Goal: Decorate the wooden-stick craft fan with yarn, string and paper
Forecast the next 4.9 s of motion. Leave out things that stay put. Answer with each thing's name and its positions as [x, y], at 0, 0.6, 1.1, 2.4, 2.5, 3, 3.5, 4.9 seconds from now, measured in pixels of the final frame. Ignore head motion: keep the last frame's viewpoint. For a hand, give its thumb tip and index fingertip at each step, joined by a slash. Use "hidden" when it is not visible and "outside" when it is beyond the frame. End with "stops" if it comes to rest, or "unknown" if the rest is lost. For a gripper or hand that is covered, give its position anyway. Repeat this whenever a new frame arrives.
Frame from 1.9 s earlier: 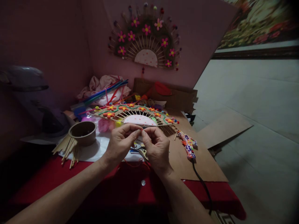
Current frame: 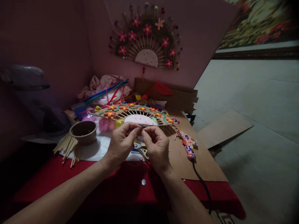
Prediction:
floral-patterned glue gun: [188, 145] [188, 145] [188, 145] [188, 145] [188, 145] [188, 145] [188, 145] [193, 139]
right hand: [142, 132]/[142, 133] [141, 131]/[141, 131] [143, 132]/[141, 132] [143, 133]/[142, 133] [143, 132]/[142, 133] [142, 132]/[142, 132] [161, 126]/[160, 124] [191, 142]/[200, 137]

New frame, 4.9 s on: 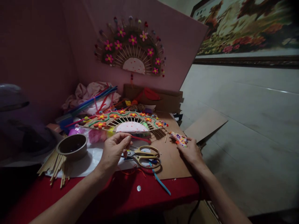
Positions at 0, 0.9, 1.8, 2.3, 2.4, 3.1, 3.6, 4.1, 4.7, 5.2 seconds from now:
floral-patterned glue gun: [181, 141] [167, 152] [155, 154] [154, 153] [154, 153] [154, 153] [156, 154] [153, 151] [152, 151] [151, 149]
left hand: [134, 136]/[131, 139] [136, 137]/[133, 141] stops
right hand: [179, 143]/[186, 138] [155, 161]/[152, 154] [144, 160]/[142, 152] [144, 160]/[142, 152] [144, 160]/[142, 152] [144, 161]/[142, 152] [144, 161]/[142, 152] [145, 158]/[146, 171] [144, 158]/[146, 170] [145, 155]/[147, 167]

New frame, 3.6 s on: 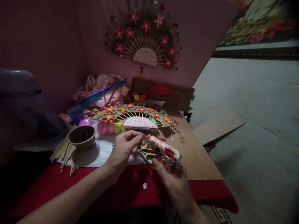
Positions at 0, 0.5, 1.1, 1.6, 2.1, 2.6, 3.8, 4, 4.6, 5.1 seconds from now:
floral-patterned glue gun: [166, 153] [163, 149] [162, 149] [162, 147] [219, 134] [183, 142] [186, 145] stops
thin red ribbon: [145, 136] [146, 135] [145, 135] [145, 134] [151, 136] [151, 136] [147, 138] stops
right hand: [153, 159]/[151, 149] [154, 155]/[154, 169] [153, 156]/[153, 168] [154, 153]/[155, 165] [196, 136]/[197, 141] [186, 146]/[187, 140] [150, 139]/[147, 141] [150, 139]/[147, 141] [150, 142]/[146, 141] [150, 143]/[146, 142]

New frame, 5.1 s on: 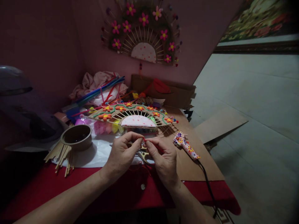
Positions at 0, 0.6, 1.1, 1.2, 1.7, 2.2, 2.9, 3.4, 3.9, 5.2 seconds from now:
thin red ribbon: [145, 139] [147, 140] [151, 143] [151, 143] [147, 143] [146, 144] [146, 143] [148, 143] [147, 144] [144, 146]
left hand: [143, 139]/[144, 140] [145, 141]/[146, 141] [147, 140]/[146, 142] [148, 140]/[145, 142] [149, 141]/[145, 140] [147, 142]/[143, 133] [146, 141]/[141, 133] [146, 141]/[142, 134] [146, 143]/[143, 137] [140, 135]/[139, 130]
right hand: [147, 143]/[143, 142] [150, 142]/[146, 143] [150, 143]/[147, 145] [150, 143]/[147, 145] [150, 144]/[146, 146] [148, 147]/[145, 147] [148, 147]/[146, 145] [148, 146]/[148, 145] [149, 147]/[149, 148] [146, 152]/[146, 151]

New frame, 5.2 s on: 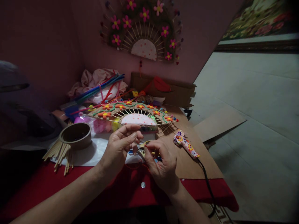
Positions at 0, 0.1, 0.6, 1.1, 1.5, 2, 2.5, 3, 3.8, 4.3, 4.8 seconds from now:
left hand: [140, 133]/[139, 128] [140, 134]/[139, 128] [145, 138]/[142, 138] [147, 143]/[142, 135] [143, 138]/[137, 131] [148, 143]/[143, 134] [146, 141]/[142, 132] [143, 139]/[137, 130] [148, 143]/[143, 134] [144, 138]/[139, 129] [143, 138]/[139, 129]

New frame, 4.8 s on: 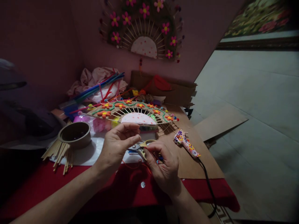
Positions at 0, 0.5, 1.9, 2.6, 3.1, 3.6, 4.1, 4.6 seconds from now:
thin red ribbon: [146, 147] [146, 147] [149, 146] [154, 140] [147, 127] [148, 130] [151, 130] [152, 130]
left hand: [143, 137]/[139, 128] [144, 138]/[140, 129] [142, 129]/[140, 135] [143, 133]/[137, 134] [141, 131]/[134, 139] [144, 142]/[142, 137] [141, 131]/[139, 138] [147, 141]/[142, 138]
right hand: [147, 153]/[146, 152] [148, 153]/[147, 152] [151, 151]/[151, 150] [155, 143]/[156, 143] [146, 129]/[147, 129] [147, 133]/[148, 134] [150, 133]/[150, 134] [150, 132]/[151, 132]

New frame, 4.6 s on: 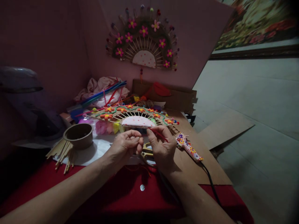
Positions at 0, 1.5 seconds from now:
thin red ribbon: [150, 129] [140, 133]
left hand: [145, 139]/[141, 137] [140, 131]/[140, 139]
right hand: [149, 131]/[149, 132] [140, 136]/[139, 136]

